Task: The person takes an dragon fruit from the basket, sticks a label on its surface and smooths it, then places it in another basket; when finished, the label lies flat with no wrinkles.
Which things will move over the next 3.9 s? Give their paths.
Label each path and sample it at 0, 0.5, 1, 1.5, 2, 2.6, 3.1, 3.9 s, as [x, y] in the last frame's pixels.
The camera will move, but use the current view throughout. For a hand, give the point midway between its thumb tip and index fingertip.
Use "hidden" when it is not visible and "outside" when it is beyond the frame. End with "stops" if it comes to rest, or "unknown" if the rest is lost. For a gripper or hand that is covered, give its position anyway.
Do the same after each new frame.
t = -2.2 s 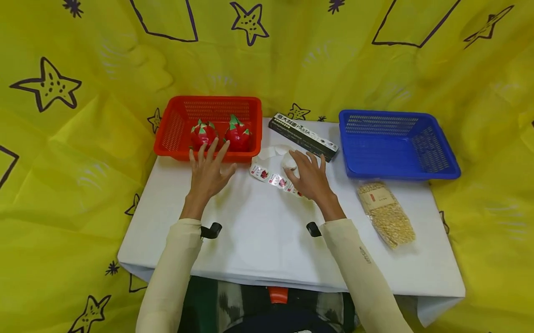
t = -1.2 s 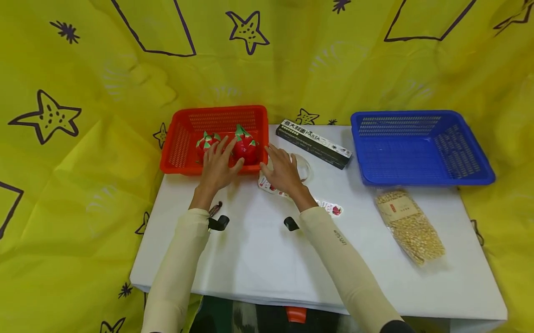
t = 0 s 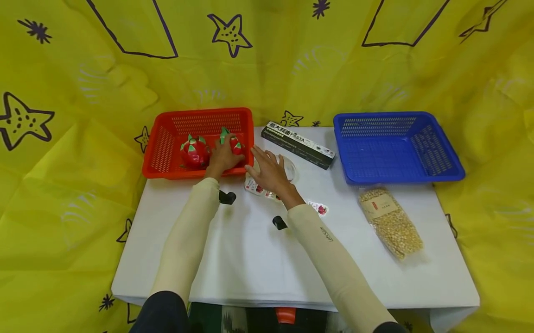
red dragon fruit with green tips: [233, 147] [229, 138] [229, 177] [256, 217] [260, 216] [257, 220] stops
left hand: [242, 146] [240, 138] [241, 175] [267, 218] [271, 215] [265, 214] stops

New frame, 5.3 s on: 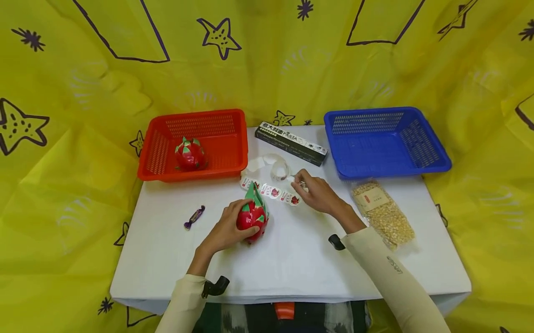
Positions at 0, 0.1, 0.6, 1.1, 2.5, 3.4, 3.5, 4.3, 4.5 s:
white sticker label with dragon fruit picture: [302, 185] [290, 181] [245, 220] stops
left hand: [259, 215] [258, 215] [253, 219] [251, 213] [251, 209] [252, 204] [251, 206] [251, 205] [253, 202]
right hand: [298, 186] [290, 188] [255, 214] [257, 211] [253, 217] [254, 212] [255, 209] stops

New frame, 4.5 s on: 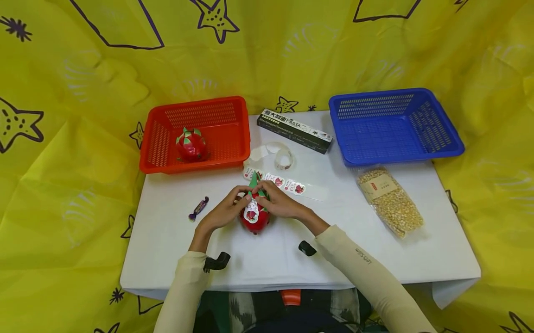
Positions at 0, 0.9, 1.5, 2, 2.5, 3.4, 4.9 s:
red dragon fruit with green tips: [255, 212] [256, 212] [253, 211] [252, 208] [255, 209] [331, 134] [358, 141]
white sticker label with dragon fruit picture: [251, 212] [252, 213] [252, 209] [248, 212] [253, 212] [334, 133] [357, 136]
left hand: [256, 194] [256, 195] [242, 188] [241, 202] stops
right hand: [258, 197] [258, 202] [252, 205] [246, 211] [252, 211] [326, 134] [355, 135]

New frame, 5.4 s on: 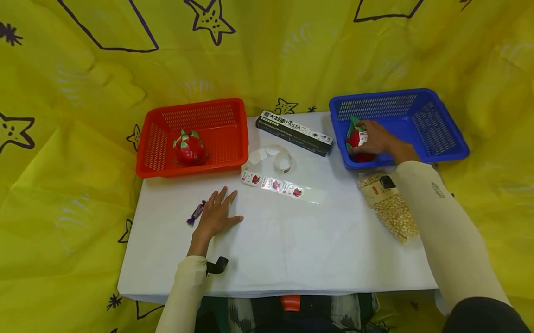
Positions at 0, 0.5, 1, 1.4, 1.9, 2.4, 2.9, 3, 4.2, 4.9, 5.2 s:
right hand: [359, 136] [356, 126] [305, 127] [263, 143] [248, 147] stops

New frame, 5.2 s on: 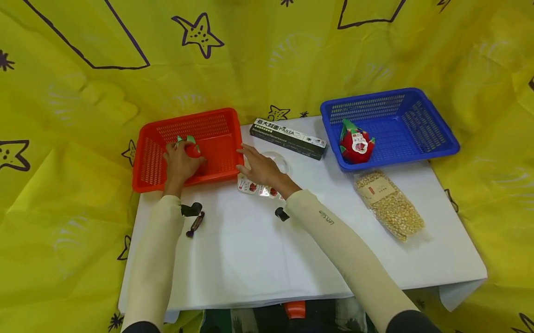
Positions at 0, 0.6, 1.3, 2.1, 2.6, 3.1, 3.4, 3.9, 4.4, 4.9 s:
red dragon fruit with green tips: [188, 153] [206, 158] [240, 212] [248, 207] stops
white sticker label with dragon fruit picture: [286, 197] [286, 197] [286, 197] [286, 197] [286, 197] [286, 197] [285, 196] [285, 197] [284, 190] [285, 183]
left hand: [201, 151] [218, 157] [253, 215] [261, 211] [262, 210] [262, 211] [262, 211] [262, 211] [257, 208] [256, 209]

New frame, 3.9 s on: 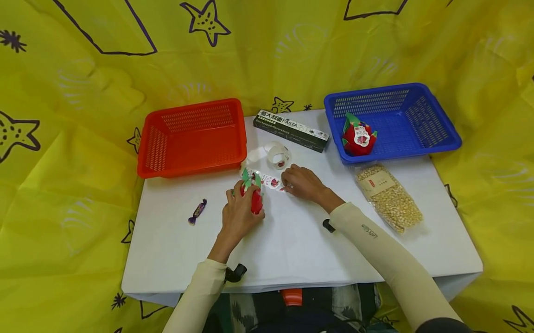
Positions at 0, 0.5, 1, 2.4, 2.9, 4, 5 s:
white sticker label with dragon fruit picture: [286, 187] [285, 180] [287, 173] [258, 200] stops
right hand: [289, 188] [291, 183] [291, 177] [266, 194] [264, 192] [268, 206] [269, 203]

